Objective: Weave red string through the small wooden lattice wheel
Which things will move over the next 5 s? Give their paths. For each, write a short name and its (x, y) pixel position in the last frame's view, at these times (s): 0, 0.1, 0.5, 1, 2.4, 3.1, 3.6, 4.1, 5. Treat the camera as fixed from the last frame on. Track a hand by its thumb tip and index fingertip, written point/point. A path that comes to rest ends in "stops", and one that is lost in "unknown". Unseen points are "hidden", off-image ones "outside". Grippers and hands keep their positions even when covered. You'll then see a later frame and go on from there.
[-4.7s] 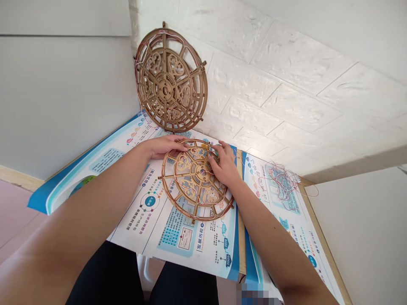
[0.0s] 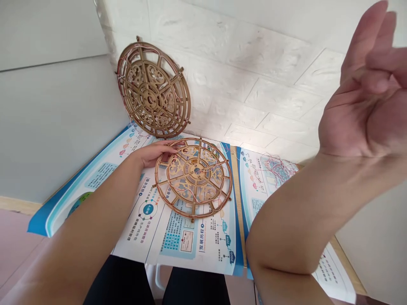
right hand: (361, 61)/outside (347, 67)/outside (406, 73)/outside unknown

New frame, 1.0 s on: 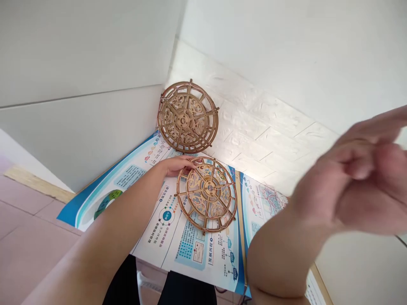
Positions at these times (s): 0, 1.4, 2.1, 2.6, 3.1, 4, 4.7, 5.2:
left hand: (200, 169)/(205, 162) (200, 171)/(203, 162) (199, 171)/(203, 162) (200, 171)/(204, 162) (200, 171)/(204, 162) (200, 171)/(204, 161) (197, 161)/(203, 160) (196, 163)/(202, 160)
right hand: (347, 145)/outside (232, 185)/(228, 182) (232, 182)/(229, 182) (230, 183)/(228, 183) (236, 183)/(233, 182) (239, 180)/(237, 181) (244, 182)/(242, 181) (242, 180)/(243, 179)

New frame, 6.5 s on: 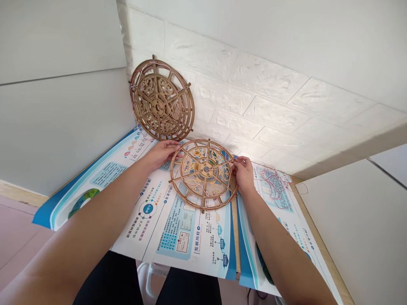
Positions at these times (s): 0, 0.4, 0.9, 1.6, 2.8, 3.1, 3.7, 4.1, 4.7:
right hand: (234, 162)/(239, 159) (234, 163)/(238, 159) (230, 162)/(234, 159) (230, 158)/(234, 160) (227, 159)/(230, 160) stops

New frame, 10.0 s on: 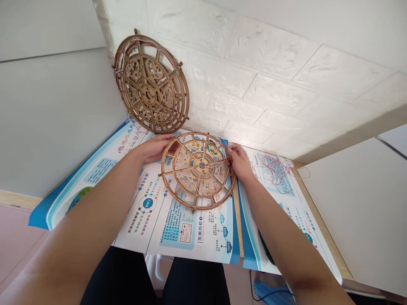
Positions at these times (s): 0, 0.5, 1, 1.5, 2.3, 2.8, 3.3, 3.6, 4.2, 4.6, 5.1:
left hand: (181, 144)/(179, 142) (178, 143)/(180, 142) (175, 137)/(180, 142) (175, 137)/(180, 143) (174, 137)/(180, 142) (175, 138)/(180, 143) (174, 138)/(180, 143) (175, 139)/(180, 143) (177, 140)/(177, 142) (179, 143)/(176, 142) (178, 145)/(176, 142)

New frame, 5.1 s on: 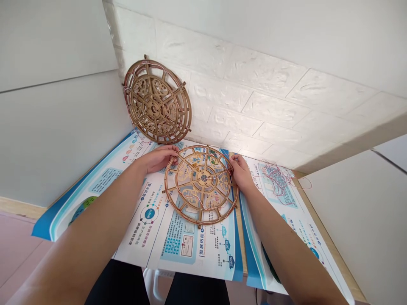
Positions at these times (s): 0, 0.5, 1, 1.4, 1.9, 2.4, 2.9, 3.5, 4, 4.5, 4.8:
left hand: (180, 155)/(177, 152) (179, 155)/(178, 152) (181, 155)/(178, 152) (184, 155)/(179, 151) (187, 163)/(187, 151) (188, 163)/(186, 151) (188, 166)/(186, 150) (186, 166)/(186, 150) stops

